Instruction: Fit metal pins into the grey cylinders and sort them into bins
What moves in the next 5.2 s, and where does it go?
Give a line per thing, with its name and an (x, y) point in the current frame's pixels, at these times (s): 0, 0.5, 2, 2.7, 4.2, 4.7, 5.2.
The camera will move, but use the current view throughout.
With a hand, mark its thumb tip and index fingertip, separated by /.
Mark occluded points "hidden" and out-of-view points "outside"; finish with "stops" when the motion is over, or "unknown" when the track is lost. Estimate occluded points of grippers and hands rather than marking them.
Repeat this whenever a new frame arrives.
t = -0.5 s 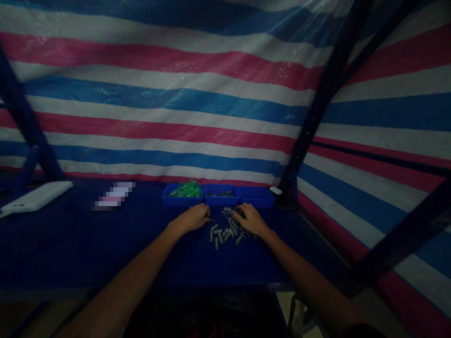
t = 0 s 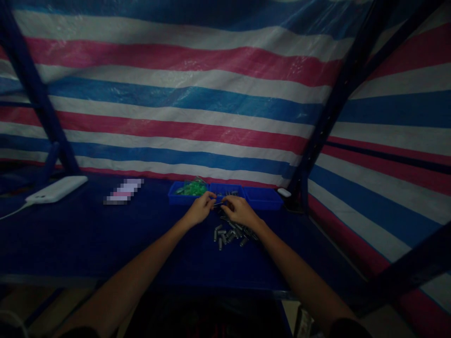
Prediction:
metal pin with grey cylinder: (218, 204) (229, 196) hidden hidden hidden hidden hidden
left hand: (215, 201)/(217, 199) (216, 202)/(217, 204) (220, 214)/(217, 213) (220, 203)/(216, 212) (219, 202)/(220, 211) (216, 214)/(218, 216) (221, 205)/(223, 208)
right hand: (223, 206)/(222, 204) (234, 197)/(234, 201) (250, 193)/(258, 185) (225, 209)/(224, 208) (227, 206)/(225, 208) (251, 194)/(254, 188) (227, 209)/(226, 208)

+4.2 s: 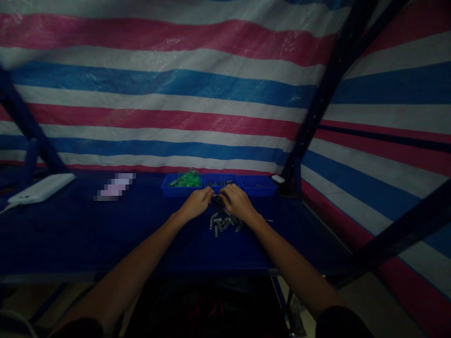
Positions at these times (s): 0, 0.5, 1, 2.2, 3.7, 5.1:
left hand: (213, 191)/(214, 199) (211, 203)/(213, 205) (214, 194)/(217, 196) (213, 192)/(215, 196) (218, 203)/(220, 203) (213, 190)/(217, 183)
right hand: (220, 195)/(219, 196) (244, 181)/(247, 175) (221, 198)/(220, 197) (228, 189)/(227, 189) (255, 181)/(255, 177) (223, 191)/(221, 186)

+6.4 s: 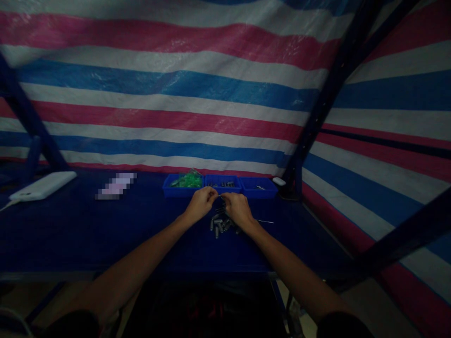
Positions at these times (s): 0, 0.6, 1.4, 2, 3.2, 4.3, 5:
metal pin with grey cylinder: (220, 195) (222, 197) (221, 198) (228, 185) (251, 175) hidden hidden
left hand: (217, 195)/(217, 197) (219, 199)/(221, 200) (219, 202)/(220, 205) (219, 199)/(218, 203) (219, 207)/(218, 205) (212, 191)/(215, 189) (216, 193)/(216, 202)
right hand: (225, 198)/(219, 197) (229, 201)/(222, 198) (229, 202)/(222, 201) (236, 190)/(230, 185) (253, 179)/(253, 176) (224, 196)/(224, 199) (226, 194)/(228, 202)

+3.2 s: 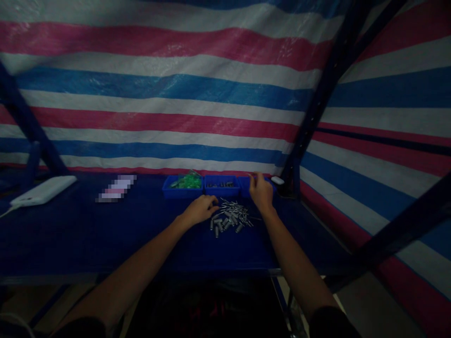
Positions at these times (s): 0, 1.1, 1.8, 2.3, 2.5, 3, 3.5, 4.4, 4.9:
left hand: (219, 207)/(218, 204) (212, 191)/(214, 189) (216, 193)/(216, 202) (222, 206)/(220, 207) (217, 200)/(215, 202) (215, 194)/(214, 198) (223, 205)/(223, 202) (222, 200)/(219, 203) (224, 207)/(221, 205)
right hand: (252, 178)/(252, 176) (223, 196)/(224, 198) (225, 194)/(228, 201) (242, 184)/(248, 175) (225, 193)/(230, 176) (223, 196)/(221, 197) (255, 182)/(265, 173) (243, 182)/(240, 181) (230, 193)/(229, 188)

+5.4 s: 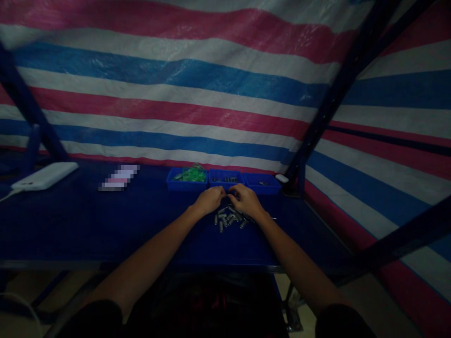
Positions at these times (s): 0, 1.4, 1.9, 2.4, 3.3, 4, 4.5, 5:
left hand: (223, 194)/(224, 196) (222, 186)/(227, 184) (219, 196)/(221, 196) (220, 188)/(221, 193) (218, 189)/(223, 188) (229, 202)/(229, 203) (222, 190)/(224, 196) (226, 204)/(226, 206)
right hand: (230, 195)/(228, 192) (235, 187)/(233, 187) (246, 183)/(246, 182) (228, 194)/(227, 193) (229, 194)/(227, 188) (245, 183)/(246, 182) (229, 194)/(228, 193) (253, 179)/(257, 176)

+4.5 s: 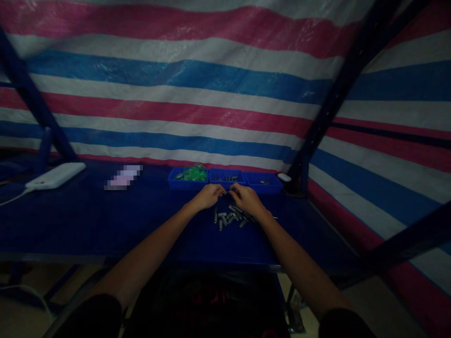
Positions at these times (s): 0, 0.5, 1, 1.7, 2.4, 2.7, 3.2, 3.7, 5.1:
metal pin with grey cylinder: hidden hidden hidden hidden hidden hidden hidden (226, 191) (236, 178)
left hand: (222, 189)/(225, 194) (227, 203)/(227, 205) (220, 187)/(222, 186) (226, 199)/(227, 200) (221, 188)/(222, 194) (224, 186)/(225, 194) (234, 205)/(233, 205) (221, 189)/(223, 195) (228, 186)/(228, 193)
right hand: (230, 193)/(229, 192) (254, 177)/(258, 174) (228, 194)/(227, 194) (239, 183)/(240, 180) (230, 192)/(230, 190) (231, 190)/(232, 195) (253, 179)/(256, 187) (229, 193)/(228, 193) (243, 180)/(242, 181)

